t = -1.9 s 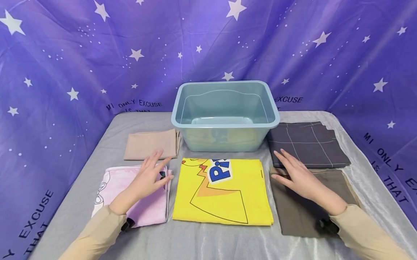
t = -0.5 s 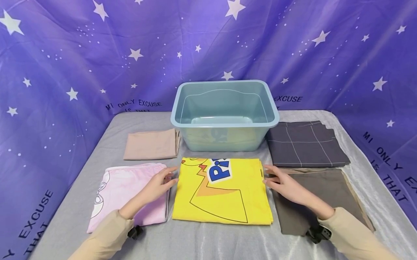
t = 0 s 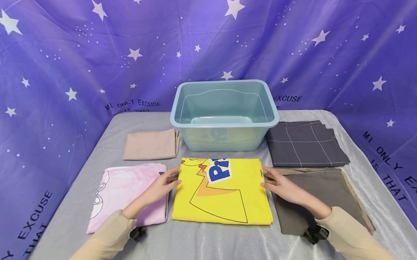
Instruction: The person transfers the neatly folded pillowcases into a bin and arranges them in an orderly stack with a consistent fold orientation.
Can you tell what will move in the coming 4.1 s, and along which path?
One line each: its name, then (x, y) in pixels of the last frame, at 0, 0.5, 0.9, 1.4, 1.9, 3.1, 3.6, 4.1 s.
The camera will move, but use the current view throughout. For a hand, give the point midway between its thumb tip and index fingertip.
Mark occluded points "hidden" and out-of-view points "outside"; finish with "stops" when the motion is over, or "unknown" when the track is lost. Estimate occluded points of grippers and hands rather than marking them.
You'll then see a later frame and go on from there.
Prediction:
yellow Pikachu pillowcase: (222, 190) (222, 190) (222, 190) (222, 190) (222, 189) (224, 185) (224, 181) (225, 179)
right hand: (265, 175) (266, 175) (263, 176) (260, 178) (260, 178) (264, 171) (268, 167) (272, 164)

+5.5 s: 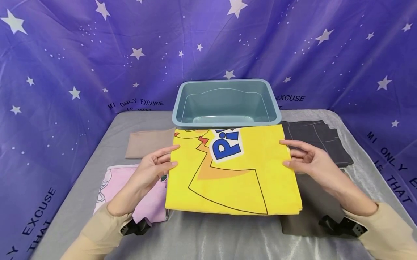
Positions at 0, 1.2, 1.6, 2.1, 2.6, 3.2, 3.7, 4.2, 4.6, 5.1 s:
yellow Pikachu pillowcase: (231, 168) (232, 147) (232, 140) (231, 130) (231, 122) (230, 116) (230, 111) (229, 107) (228, 104) (228, 101)
left hand: (180, 155) (179, 134) (179, 125) (181, 116) (183, 108) (186, 102) (187, 98) (188, 95) (189, 92) (189, 89)
right hand: (286, 153) (287, 131) (287, 123) (284, 112) (282, 106) (278, 99) (276, 95) (275, 91) (273, 89) (271, 85)

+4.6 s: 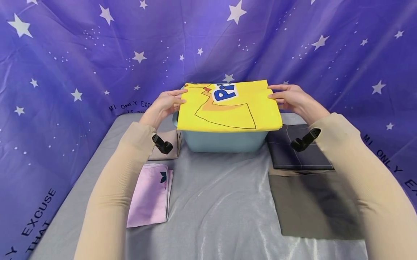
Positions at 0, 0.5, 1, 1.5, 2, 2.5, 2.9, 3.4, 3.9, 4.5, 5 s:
yellow Pikachu pillowcase: (228, 106) (229, 103) (229, 102) (227, 102) (228, 104) (227, 104) (227, 105) (222, 118) stops
left hand: (189, 95) (190, 92) (190, 91) (189, 90) (191, 92) (191, 93) (191, 94) (188, 93) (187, 94) (193, 99) (199, 105)
right hand: (271, 92) (270, 88) (268, 87) (267, 87) (267, 89) (266, 90) (267, 91) (270, 89) (272, 90) (277, 94) (281, 102)

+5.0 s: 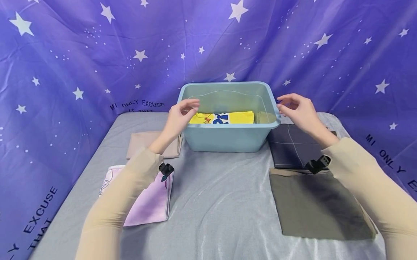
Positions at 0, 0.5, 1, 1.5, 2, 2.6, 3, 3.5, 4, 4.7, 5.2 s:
left hand: (200, 104) (207, 116) (218, 126) (226, 136) (236, 143) (255, 152) (262, 158) (268, 168) (272, 174) (274, 180) (276, 182)
right hand: (283, 101) (289, 112) (297, 124) (310, 138) (324, 148) (340, 159) (348, 164) (357, 169) (359, 176) (360, 182) (358, 186)

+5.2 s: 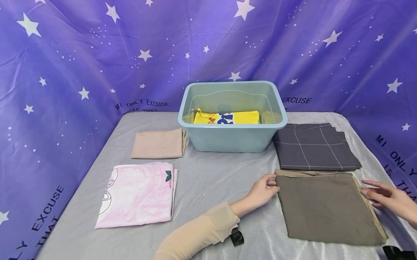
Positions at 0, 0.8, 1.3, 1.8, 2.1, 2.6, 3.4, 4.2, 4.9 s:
olive-brown folded pillowcase: (327, 206) (327, 206) (327, 206) (327, 207) (327, 207) (327, 207) (328, 205) (315, 198) (303, 191)
left hand: (282, 184) (284, 187) (286, 188) (288, 190) (288, 191) (288, 192) (291, 190) (279, 182) (267, 175)

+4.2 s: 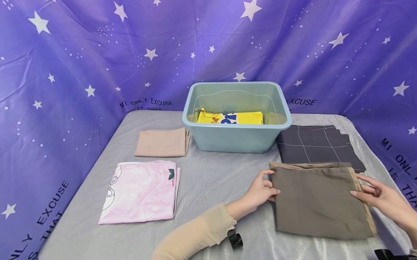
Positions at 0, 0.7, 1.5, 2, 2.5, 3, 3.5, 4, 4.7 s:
olive-brown folded pillowcase: (319, 199) (307, 192) (295, 185) (286, 181) (276, 179) (269, 178) (263, 174) (260, 170) (258, 159)
left hand: (282, 183) (270, 176) (257, 170) (248, 166) (238, 164) (229, 162) (221, 160) (216, 155) (211, 144)
right hand: (360, 182) (347, 175) (336, 169) (325, 166) (314, 164) (309, 162) (303, 159) (301, 153) (300, 140)

